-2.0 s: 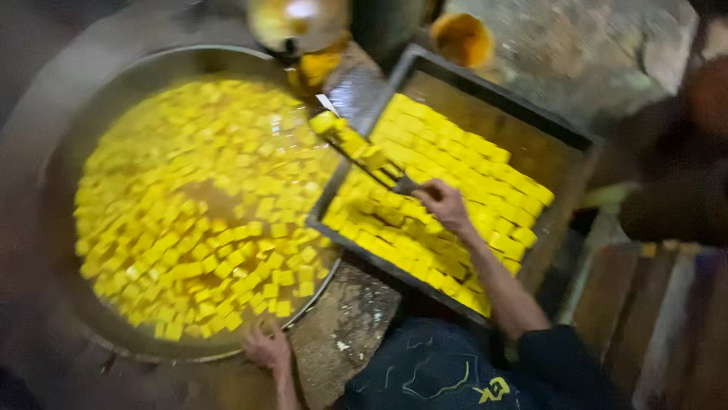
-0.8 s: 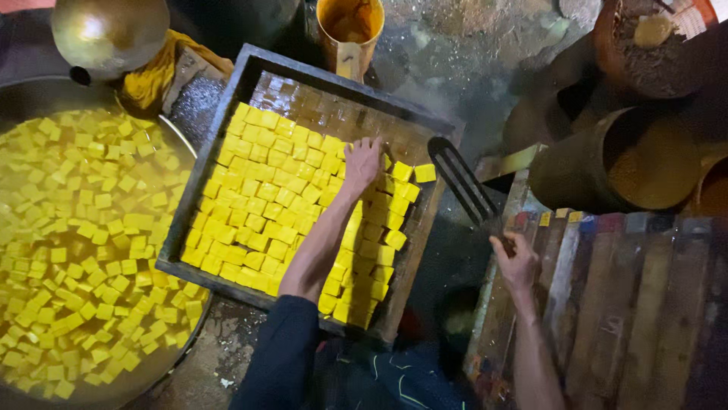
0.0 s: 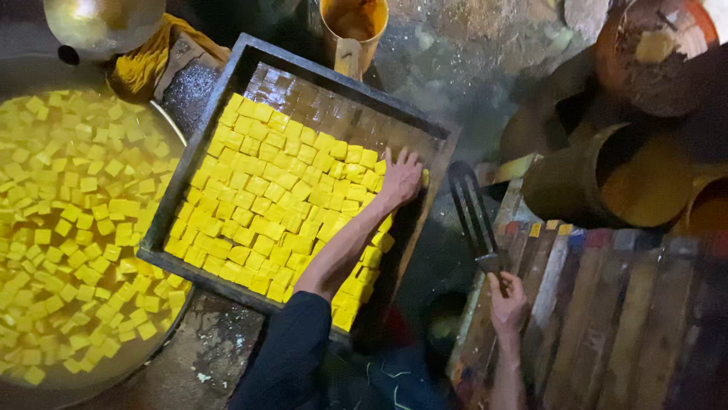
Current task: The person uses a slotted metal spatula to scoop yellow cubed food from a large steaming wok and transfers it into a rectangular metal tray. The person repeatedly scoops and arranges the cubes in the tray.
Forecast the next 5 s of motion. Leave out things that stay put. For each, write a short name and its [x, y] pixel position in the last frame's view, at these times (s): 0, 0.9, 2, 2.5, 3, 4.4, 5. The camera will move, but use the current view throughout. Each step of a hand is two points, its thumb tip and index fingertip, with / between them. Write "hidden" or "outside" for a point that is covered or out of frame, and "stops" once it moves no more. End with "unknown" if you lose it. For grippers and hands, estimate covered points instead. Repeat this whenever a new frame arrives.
slotted metal spatula: [478, 225] [465, 217] [89, 280] [6, 232] [42, 259] [230, 137] [279, 88]
scoop of yellow tofu cubes: hidden hidden hidden outside [35, 256] [198, 115] [246, 97]
left hand: [417, 177]/[419, 168] [403, 191]/[407, 177] [45, 382]/[40, 383] [41, 381]/[38, 381] [32, 385]/[31, 383] [202, 267]/[183, 250] [228, 264]/[208, 249]
right hand: [492, 278]/[501, 276] [477, 264]/[481, 264] [107, 290]/[131, 290] [41, 251]/[61, 246] [69, 266]/[94, 261] [251, 159]/[267, 159] [301, 124]/[313, 117]

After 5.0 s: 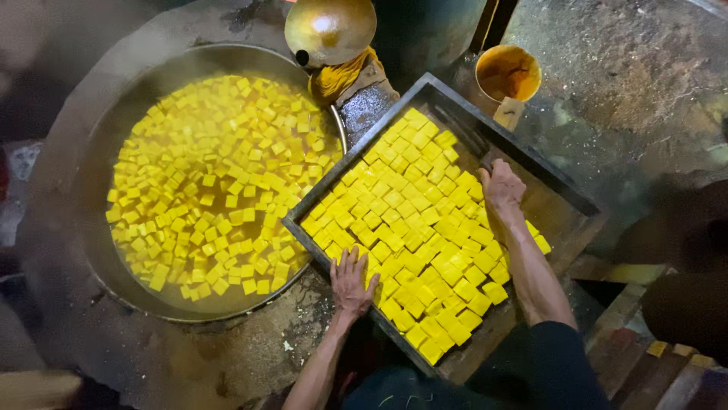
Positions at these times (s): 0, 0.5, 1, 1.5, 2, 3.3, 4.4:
slotted metal spatula: [472, 139] [459, 169] [494, 189] [305, 189] [248, 217] [224, 209] [199, 200]
scoop of yellow tofu cubes: hidden hidden hidden hidden hidden [233, 200] [201, 192]
left hand: [378, 276]/[364, 256] [375, 274]/[359, 255] [376, 278]/[361, 255] [232, 297]/[207, 293] [212, 300]/[190, 296] [208, 304]/[192, 302] [218, 305]/[200, 301]
right hand: [479, 174]/[492, 172] [484, 203]/[495, 199] [499, 223]/[510, 221] [338, 234]/[340, 231] [260, 231]/[274, 236] [237, 224]/[250, 228] [220, 215]/[232, 217]

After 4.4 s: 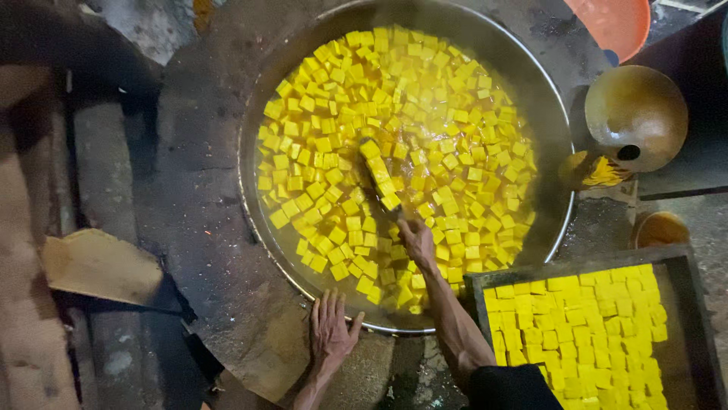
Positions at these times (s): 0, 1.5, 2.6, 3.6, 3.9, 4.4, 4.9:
slotted metal spatula: [386, 190] outside [413, 220] [633, 402] outside outside outside
scoop of yellow tofu cubes: [380, 174] [655, 406] hidden hidden hidden hidden hidden
scoop of yellow tofu cubes: hidden hidden hidden [629, 351] outside outside outside
left hand: [359, 314]/[339, 293] [516, 380]/[517, 351] [382, 296]/[363, 278] [404, 280]/[393, 265] [500, 301]/[500, 289] [657, 407]/[667, 395] outside
right hand: [400, 222]/[402, 226] outside [421, 238]/[428, 242] outside outside outside outside

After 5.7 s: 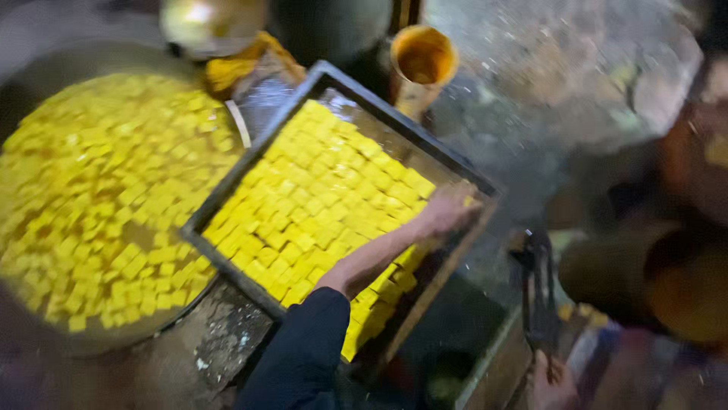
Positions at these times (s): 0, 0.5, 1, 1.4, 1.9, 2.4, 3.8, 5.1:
slotted metal spatula: [539, 298] [405, 230] [226, 251] [275, 256] [218, 226] [233, 202] [133, 253] [95, 207]
left hand: [465, 220]/[471, 211] [182, 296]/[171, 288] [116, 332]/[97, 332] [115, 325]/[101, 324] [114, 326]/[105, 326] [114, 324]/[103, 324] [82, 348]/[59, 347] [91, 344]/[71, 341]
right hand: [540, 349]/[547, 354] [420, 275]/[430, 279] [257, 294]/[266, 293] [285, 307]/[296, 308] [233, 268]/[254, 266] [249, 232]/[269, 236] [150, 268]/[170, 262] [109, 223]/[126, 216]

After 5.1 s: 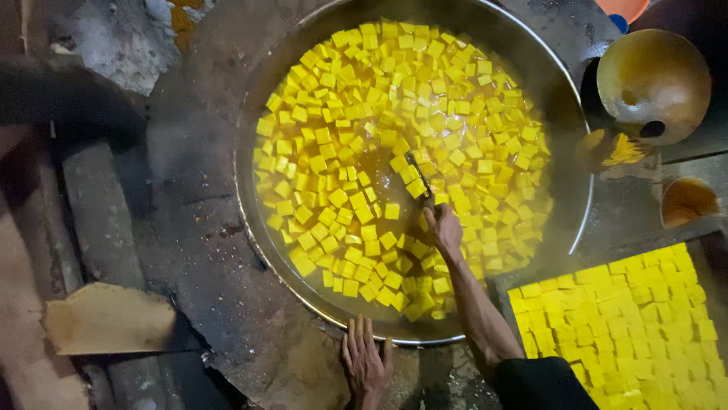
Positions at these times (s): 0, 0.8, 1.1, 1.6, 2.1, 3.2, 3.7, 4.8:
slotted metal spatula: [420, 184] [439, 165] [575, 237] [522, 242] [423, 217] [477, 181] outside outside
scoop of yellow tofu cubes: [408, 175] [435, 146] [574, 217] [523, 228] [423, 208] [473, 147] outside [718, 339]
left hand: [387, 338]/[364, 316] [387, 335]/[365, 318] [386, 337]/[364, 320] [381, 332]/[358, 312] [379, 342]/[358, 323] [384, 343]/[362, 325] [563, 409]/[565, 381] outside/[568, 389]
right hand: [425, 210]/[436, 211] [460, 220]/[457, 221] [577, 287]/[581, 287] [530, 306]/[527, 305] [434, 258]/[438, 267] [492, 234]/[490, 232] outside [720, 404]/outside

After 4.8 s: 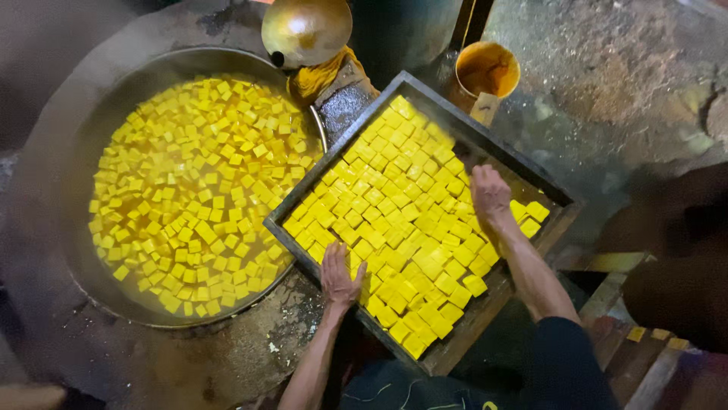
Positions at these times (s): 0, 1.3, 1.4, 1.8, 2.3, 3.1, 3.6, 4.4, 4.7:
slotted metal spatula: [461, 148] [212, 220] [193, 211] [169, 202] [208, 242] [220, 168] [488, 194] [527, 225] [446, 182]
scoop of yellow tofu cubes: hidden hidden [183, 195] [158, 182] [206, 235] [214, 153] [474, 172] [489, 198] hidden
left hand: [363, 265]/[342, 244] [191, 304]/[176, 303] [191, 303]/[178, 302] [191, 301]/[182, 301] [187, 303]/[176, 301] [206, 297]/[191, 294] [332, 274]/[314, 255] [331, 276]/[315, 262] [277, 278]/[261, 266]
right hand: [471, 176]/[477, 172] [220, 231]/[239, 234] [203, 222]/[220, 226] [195, 227]/[205, 231] [220, 252]/[235, 255] [263, 203]/[268, 204] [510, 225]/[521, 222] [546, 266]/[562, 266] [452, 241]/[462, 238]

